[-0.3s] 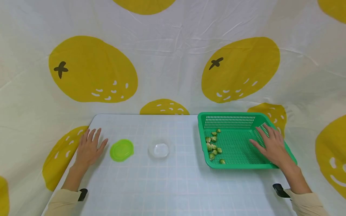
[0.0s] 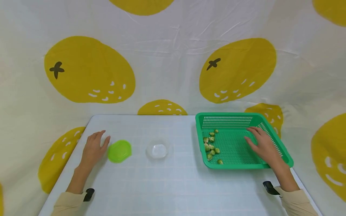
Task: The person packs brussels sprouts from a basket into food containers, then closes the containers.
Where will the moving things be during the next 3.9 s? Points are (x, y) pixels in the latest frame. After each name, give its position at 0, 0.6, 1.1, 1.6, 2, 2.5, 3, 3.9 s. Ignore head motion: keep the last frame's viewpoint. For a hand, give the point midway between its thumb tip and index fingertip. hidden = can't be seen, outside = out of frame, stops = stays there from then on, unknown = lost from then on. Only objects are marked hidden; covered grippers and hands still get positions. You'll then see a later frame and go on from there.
left hand: (104, 136) (120, 134) (132, 135) (144, 138) (150, 143) (153, 147) (155, 147) (156, 149)
right hand: (247, 135) (237, 135) (227, 137) (218, 140) (211, 144) (210, 149) stops

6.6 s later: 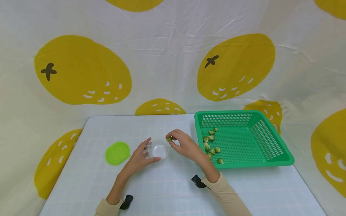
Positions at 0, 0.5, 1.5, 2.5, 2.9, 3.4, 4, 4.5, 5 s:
small green brussels sprout: (169, 139) (161, 144) (155, 150) stops
right hand: (167, 142) (159, 148) (152, 154) (154, 153) (158, 151) (167, 144) (183, 136) (195, 133) (203, 137)

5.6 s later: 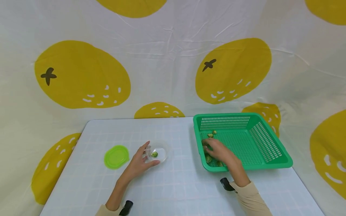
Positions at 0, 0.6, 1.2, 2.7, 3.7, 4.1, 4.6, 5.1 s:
pale green brussels sprout: hidden (206, 147) (206, 144) (201, 131) (173, 137) (166, 142) (161, 146) (161, 148)
right hand: (203, 148) (203, 152) (203, 146) (200, 132) (172, 138) (163, 142) (158, 148) (157, 150)

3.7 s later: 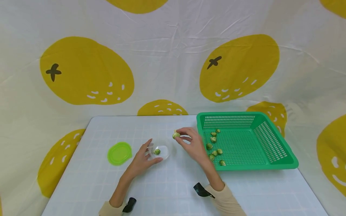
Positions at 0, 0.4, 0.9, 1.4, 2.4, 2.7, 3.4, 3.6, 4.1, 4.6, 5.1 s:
pale green brussels sprout: (176, 136) (169, 140) (164, 144) (164, 146) (163, 149) (164, 149) stops
right hand: (175, 136) (166, 140) (161, 146) (160, 148) (160, 151) (159, 151) (162, 150) (164, 148) (173, 142) (184, 135) (196, 132)

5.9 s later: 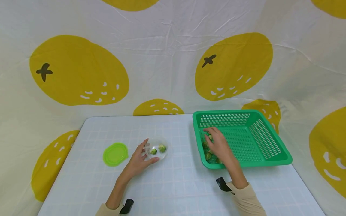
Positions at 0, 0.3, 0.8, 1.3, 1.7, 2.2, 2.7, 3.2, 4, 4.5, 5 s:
round green brussels sprout: (216, 150) (216, 150) (216, 150) (216, 150) (216, 149) (216, 149) (215, 148) (212, 140) (201, 131) (194, 132) (192, 132)
right hand: (204, 135) (206, 137) (211, 144) (212, 151) (213, 152) (213, 152) (212, 150) (210, 141) (199, 132) (192, 133) (191, 134)

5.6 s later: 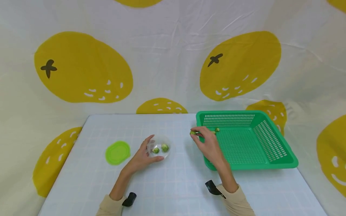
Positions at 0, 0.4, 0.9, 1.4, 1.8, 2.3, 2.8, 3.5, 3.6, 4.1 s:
round green brussels sprout: (192, 133) (184, 134) (174, 137) (166, 142) (161, 143) (157, 144) stops
right hand: (191, 135) (182, 136) (171, 139) (162, 143) (157, 145) (154, 146) stops

